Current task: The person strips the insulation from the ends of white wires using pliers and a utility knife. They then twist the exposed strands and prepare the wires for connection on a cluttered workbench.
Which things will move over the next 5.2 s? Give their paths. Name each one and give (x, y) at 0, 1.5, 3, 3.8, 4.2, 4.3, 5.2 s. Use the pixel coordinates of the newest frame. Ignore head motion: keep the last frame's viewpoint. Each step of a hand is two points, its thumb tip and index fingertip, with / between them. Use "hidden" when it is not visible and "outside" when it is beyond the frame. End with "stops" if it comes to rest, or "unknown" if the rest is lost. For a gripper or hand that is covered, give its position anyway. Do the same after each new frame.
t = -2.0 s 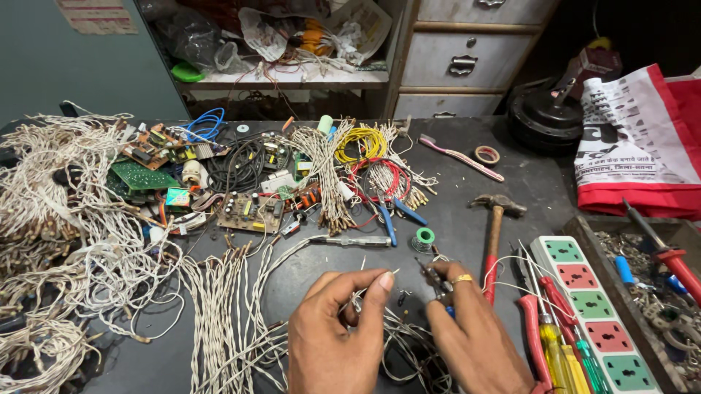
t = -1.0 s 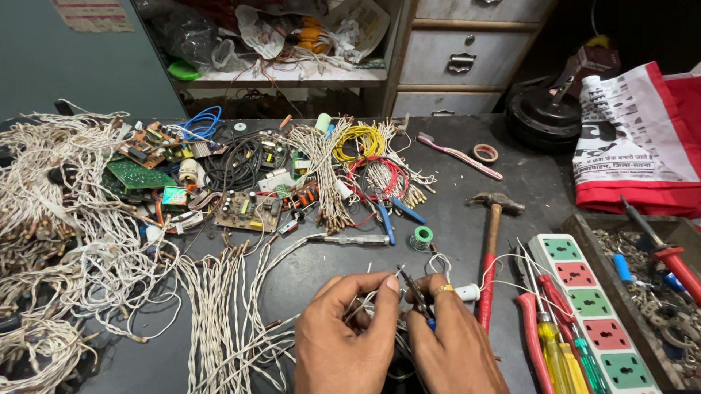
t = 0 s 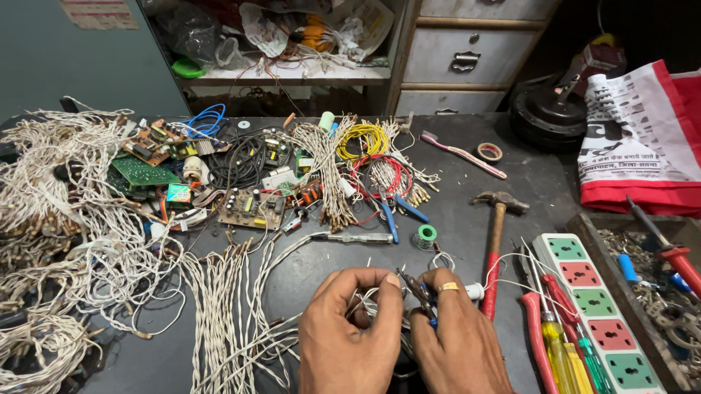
right hand: (417, 309)/(428, 276) (417, 307)/(429, 278) (414, 306)/(424, 271) (417, 307)/(428, 284) (422, 336)/(413, 307) (421, 340)/(411, 309) (416, 342)/(407, 307)

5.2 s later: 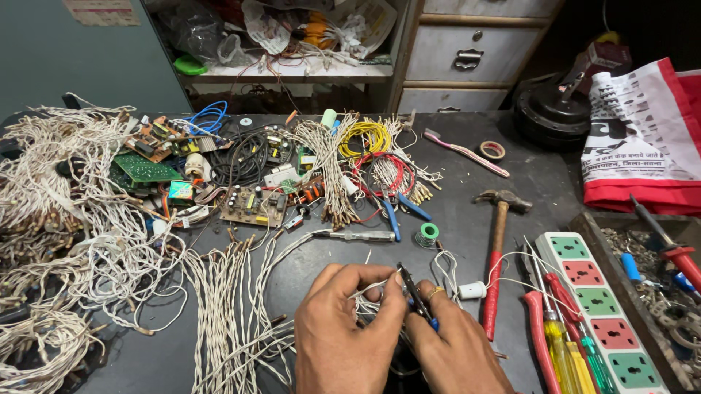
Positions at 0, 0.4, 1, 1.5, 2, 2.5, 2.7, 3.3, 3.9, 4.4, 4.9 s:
blue-handled wire stripper pliers: (417, 299) (418, 301) (422, 301) (424, 297) (425, 298) (419, 303) (419, 300) (425, 304) (433, 294) (443, 287) (441, 290)
thin white wire: (367, 290) (364, 285) (371, 289) (379, 303) (373, 294) stops
left hand: (396, 282)/(387, 267) (392, 276)/(383, 262) (401, 277)/(390, 270) (397, 291)/(391, 287) (394, 286)/(390, 276) (399, 274)/(393, 268) (397, 277)/(392, 269) (404, 274)/(397, 275) (402, 274)/(395, 276) (395, 271)/(390, 270) (400, 270)/(389, 271)
right hand: (417, 341)/(408, 306) (407, 320)/(425, 281) (396, 322)/(396, 318) (409, 307)/(402, 307) (411, 309)/(410, 300) (405, 315)/(423, 284) (411, 322)/(421, 277) (401, 326)/(431, 280) (410, 310)/(430, 281) (409, 302)/(420, 298) (405, 327)/(420, 307)

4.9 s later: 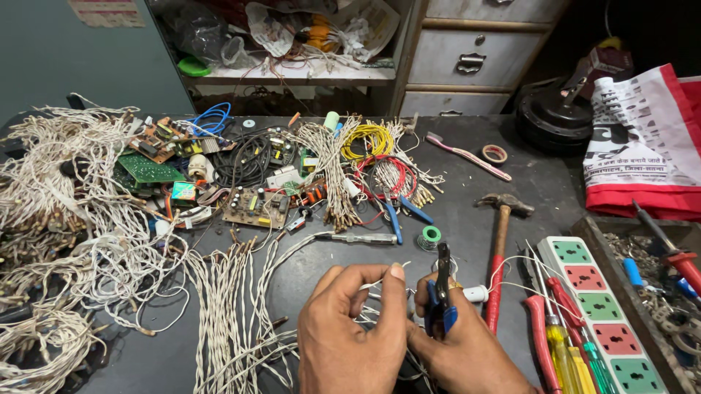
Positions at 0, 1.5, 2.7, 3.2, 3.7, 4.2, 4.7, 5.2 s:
blue-handled wire stripper pliers: (441, 290) (423, 306) (419, 308) (424, 306) (419, 309) (423, 307) stops
thin white wire: (371, 288) (377, 291) (376, 292) (375, 293) (370, 294) (369, 294) (374, 308) (379, 325)
left hand: (400, 269)/(388, 270) (402, 278)/(394, 276) (400, 279)/(393, 276) (401, 281)/(392, 279) (395, 281)/(389, 277) (397, 281)/(387, 278) (394, 296)/(388, 287) (395, 304)/(389, 293)
right hand: (404, 328)/(420, 307) (399, 352)/(424, 274) (400, 353)/(419, 277) (401, 335)/(430, 278) (408, 327)/(416, 279) (404, 331)/(422, 286) (418, 336)/(418, 306) (421, 319)/(432, 293)

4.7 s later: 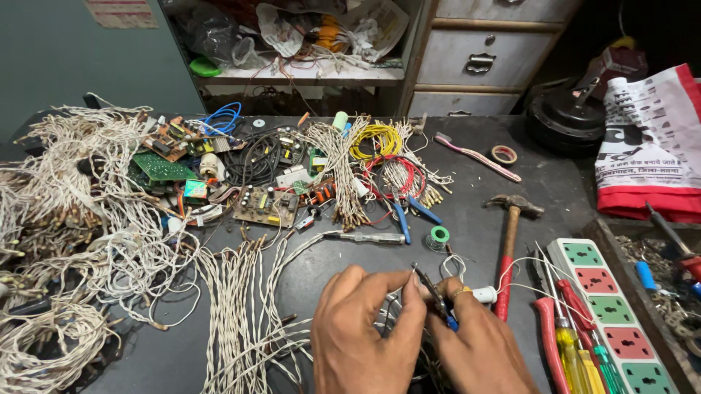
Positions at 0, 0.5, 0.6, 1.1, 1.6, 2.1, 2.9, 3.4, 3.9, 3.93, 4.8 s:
blue-handled wire stripper pliers: (437, 299) (439, 301) (439, 300) (466, 274) (469, 270) (446, 269) stops
thin white wire: (393, 300) (397, 317) (398, 317) (391, 297) (388, 300) (400, 294) (412, 299) (402, 301) (400, 308) (399, 308) (401, 299)
left hand: (413, 288)/(407, 279) (413, 296)/(408, 285) (414, 296)/(409, 286) (411, 292)/(409, 275) (408, 288)/(407, 277) (398, 288)/(392, 263) (419, 311)/(407, 272) (390, 289)/(393, 266) (389, 287)/(375, 279) (390, 287)/(378, 280) (397, 290)/(387, 275)
right hand: (433, 330)/(433, 301) (435, 315)/(444, 290) (434, 307)/(444, 288) (449, 273)/(449, 298) (453, 273)/(477, 260) (426, 298)/(412, 290) (431, 286)/(423, 282) (424, 294)/(421, 285) (422, 296)/(421, 284) (421, 297)/(421, 285) (417, 300)/(415, 289)

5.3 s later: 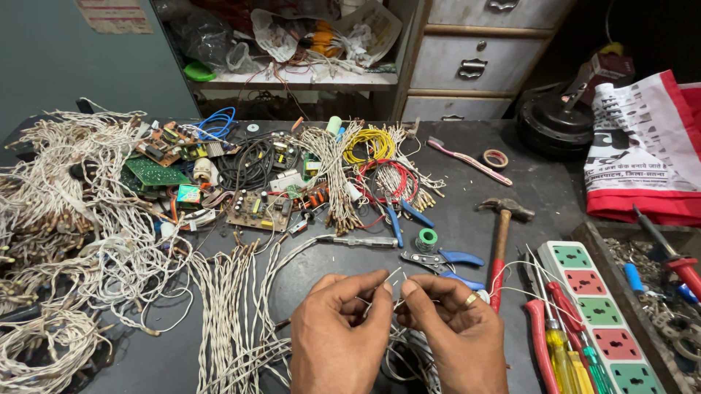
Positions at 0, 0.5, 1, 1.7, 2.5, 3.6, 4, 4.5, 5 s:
thin white wire: (395, 292) (399, 284) (406, 279) (401, 285) (401, 281) (395, 285) (394, 284) (392, 275) (377, 270)
clear-handled utility knife: (366, 242) (366, 242) (366, 242) (366, 242) (366, 242) (366, 242) (366, 242) (375, 235) (489, 227)
left hand: (389, 284)/(380, 267) (397, 284)/(389, 270) (399, 281)/(396, 272) (401, 277)/(394, 271) (398, 277)/(400, 279) (391, 281)/(393, 285) (392, 277)/(390, 285) (389, 270)/(382, 273) (377, 261)/(375, 268)
right hand: (412, 292)/(411, 282) (414, 291)/(411, 284) (418, 292)/(417, 283) (412, 292)/(413, 286) (413, 294)/(410, 283) (404, 308)/(406, 290) (431, 250)/(429, 240) (400, 248)/(406, 231) (532, 235)/(517, 223)

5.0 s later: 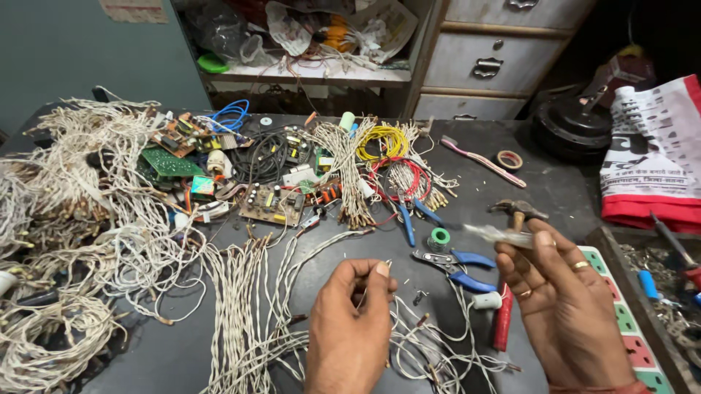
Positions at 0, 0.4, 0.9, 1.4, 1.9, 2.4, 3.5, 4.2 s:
clear-handled utility knife: (504, 235) (460, 256) (459, 256) (458, 255) (458, 252) (453, 256) (461, 251) (455, 252)
right hand: (546, 242)/(530, 229) (515, 254)/(503, 238) (509, 254)/(499, 243) (507, 254)/(499, 242) (515, 253)/(501, 242) (507, 256)/(494, 244) (513, 255)/(497, 245) (513, 254)/(496, 242)

